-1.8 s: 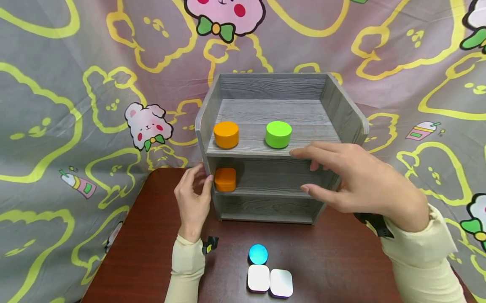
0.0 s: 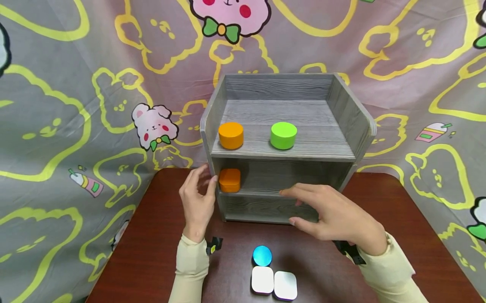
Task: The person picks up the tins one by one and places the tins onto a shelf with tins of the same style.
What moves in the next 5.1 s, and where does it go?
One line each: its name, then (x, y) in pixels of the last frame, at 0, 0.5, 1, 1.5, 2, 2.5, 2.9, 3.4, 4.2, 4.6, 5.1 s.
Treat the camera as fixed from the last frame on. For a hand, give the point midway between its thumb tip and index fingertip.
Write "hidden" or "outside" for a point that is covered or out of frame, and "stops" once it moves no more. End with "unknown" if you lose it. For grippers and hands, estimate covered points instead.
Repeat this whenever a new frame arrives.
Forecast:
right hand: (286, 209) (279, 215) (275, 221) (273, 223) (271, 225) (270, 229) (269, 233) (266, 237) (264, 244) (262, 251) (262, 253)

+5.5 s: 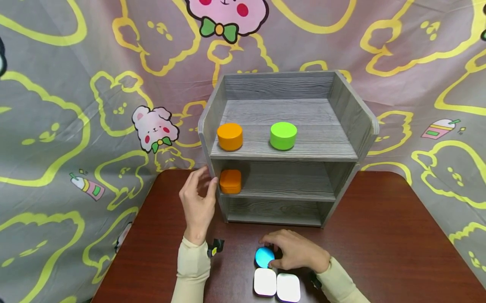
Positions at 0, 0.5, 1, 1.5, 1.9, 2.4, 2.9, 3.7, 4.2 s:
round blue metal tin: (264, 258) (264, 258) (265, 257) (266, 255) (266, 255) (268, 253) (270, 250) (272, 248) (274, 248)

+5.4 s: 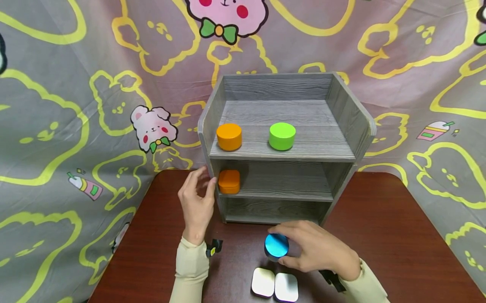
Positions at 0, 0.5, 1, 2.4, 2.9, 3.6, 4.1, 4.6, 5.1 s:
round blue metal tin: (276, 246) (279, 244) (283, 238) (297, 220) (302, 215) (311, 202) (315, 192) (321, 177) (327, 165)
right hand: (273, 247) (276, 245) (281, 241) (296, 222) (299, 215) (310, 203) (314, 193) (319, 178) (326, 165)

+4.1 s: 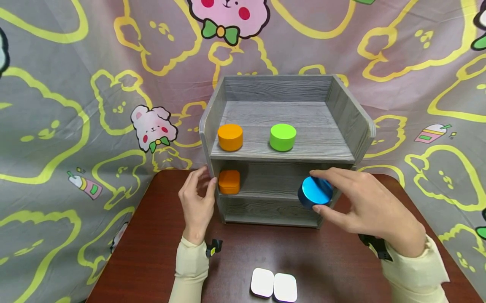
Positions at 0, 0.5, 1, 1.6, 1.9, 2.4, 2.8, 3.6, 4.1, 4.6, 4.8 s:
round blue metal tin: (316, 192) (322, 178) (328, 166) (333, 148) (331, 142) (331, 139) stops
right hand: (314, 194) (319, 178) (327, 166) (332, 144) (330, 139) (330, 133) (329, 133) (328, 137) (333, 138) (339, 143) (343, 146)

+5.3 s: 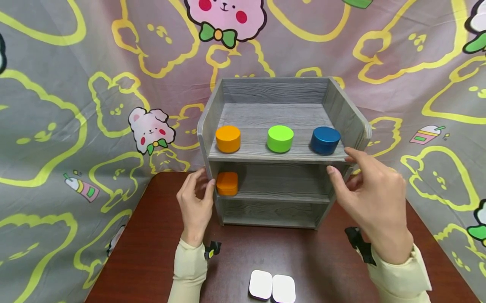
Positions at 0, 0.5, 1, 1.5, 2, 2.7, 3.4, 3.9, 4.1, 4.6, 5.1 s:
right hand: (338, 159) (326, 174) (310, 187) (292, 202) (282, 213) (268, 227) (260, 242) (257, 254) (256, 260) (256, 270) (256, 280)

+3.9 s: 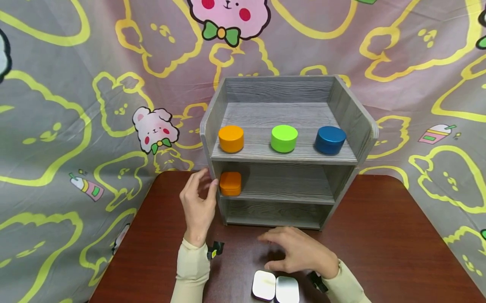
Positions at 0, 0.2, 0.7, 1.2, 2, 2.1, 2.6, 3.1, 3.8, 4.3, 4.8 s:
shiny square tin: (264, 285) (264, 285) (264, 285) (264, 285) (264, 282) (264, 282) (264, 280) (263, 276) (264, 265) (267, 260) (269, 257)
right hand: (260, 254) (259, 260) (259, 271) (259, 280) (263, 286) (263, 286) (265, 288) (264, 282) (264, 269) (266, 264) (269, 260)

